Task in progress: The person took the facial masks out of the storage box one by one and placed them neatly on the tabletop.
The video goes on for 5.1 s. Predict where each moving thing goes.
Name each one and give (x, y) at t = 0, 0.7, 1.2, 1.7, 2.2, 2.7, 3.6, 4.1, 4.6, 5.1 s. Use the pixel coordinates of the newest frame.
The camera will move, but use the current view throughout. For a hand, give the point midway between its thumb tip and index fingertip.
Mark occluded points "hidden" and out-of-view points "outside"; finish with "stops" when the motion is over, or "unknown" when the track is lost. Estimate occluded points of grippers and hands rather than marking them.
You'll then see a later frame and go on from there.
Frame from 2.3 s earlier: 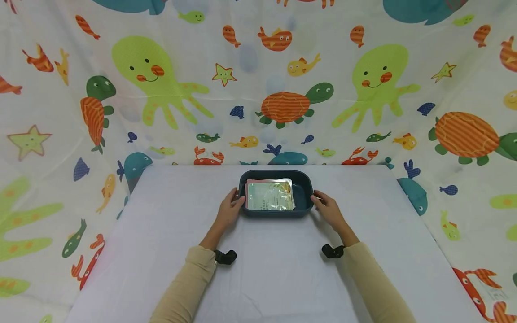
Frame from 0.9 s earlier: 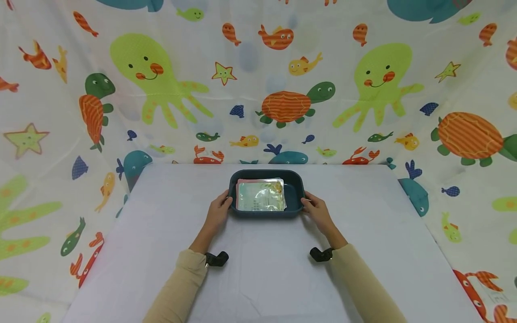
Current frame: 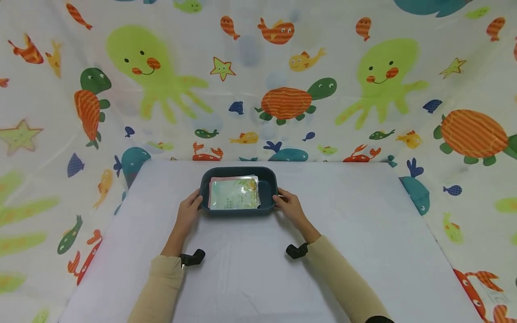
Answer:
green facial mask packet: (234, 193) (234, 193) (234, 193) (234, 193) (234, 193) (234, 193) (224, 197) (222, 196) (227, 194) (232, 193)
right hand: (268, 192) (265, 195) (269, 191) (263, 179) (252, 174) (244, 186) (241, 200) (237, 193) (241, 190) (246, 186)

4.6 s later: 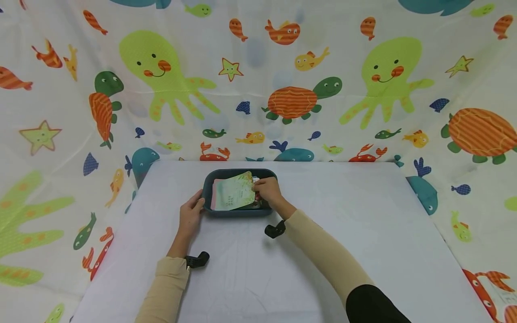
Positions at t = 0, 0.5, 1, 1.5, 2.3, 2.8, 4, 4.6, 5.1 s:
green facial mask packet: (235, 191) (240, 190) (245, 185) (249, 180) (263, 171) (271, 169) (295, 166) (302, 170) (302, 177)
right hand: (247, 189) (253, 184) (258, 180) (265, 175) (279, 168) (288, 165) (312, 163) (318, 168) (317, 174)

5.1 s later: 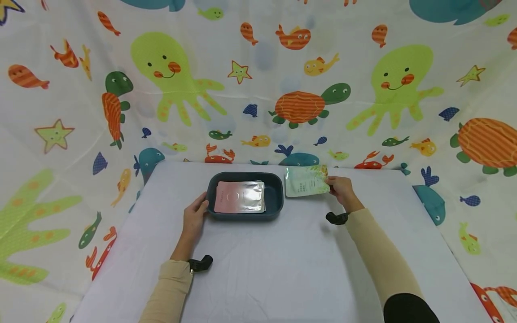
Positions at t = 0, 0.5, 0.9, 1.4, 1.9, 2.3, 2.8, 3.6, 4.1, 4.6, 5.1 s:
right hand: (322, 179) (323, 181) (323, 183) (325, 185) (314, 175) (298, 171) (279, 170) (258, 182) (254, 193) (253, 193) (252, 199)

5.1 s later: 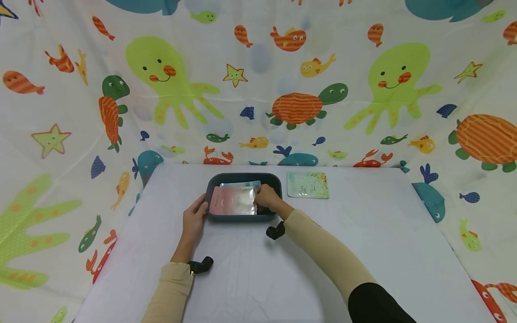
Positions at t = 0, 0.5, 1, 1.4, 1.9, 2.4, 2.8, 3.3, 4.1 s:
pink and silver facial mask packet: (233, 200) (237, 196) (244, 192) (253, 188) (262, 183) (271, 177) (281, 172) (298, 167) (323, 165)
right hand: (251, 201) (252, 192) (260, 186) (270, 181) (279, 177) (289, 173) (299, 168) (316, 163) (341, 161)

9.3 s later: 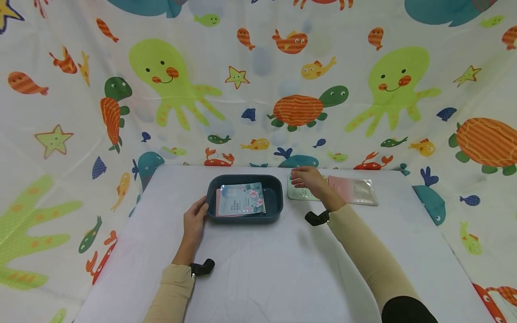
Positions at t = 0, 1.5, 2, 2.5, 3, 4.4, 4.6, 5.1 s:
light blue facial mask packet: (242, 199) (242, 199) (239, 199) (234, 200) (236, 197) (255, 185) (258, 184) (265, 184)
right hand: (287, 172) (254, 195) (253, 197) (247, 199) (249, 195) (271, 181) (274, 181) (282, 181)

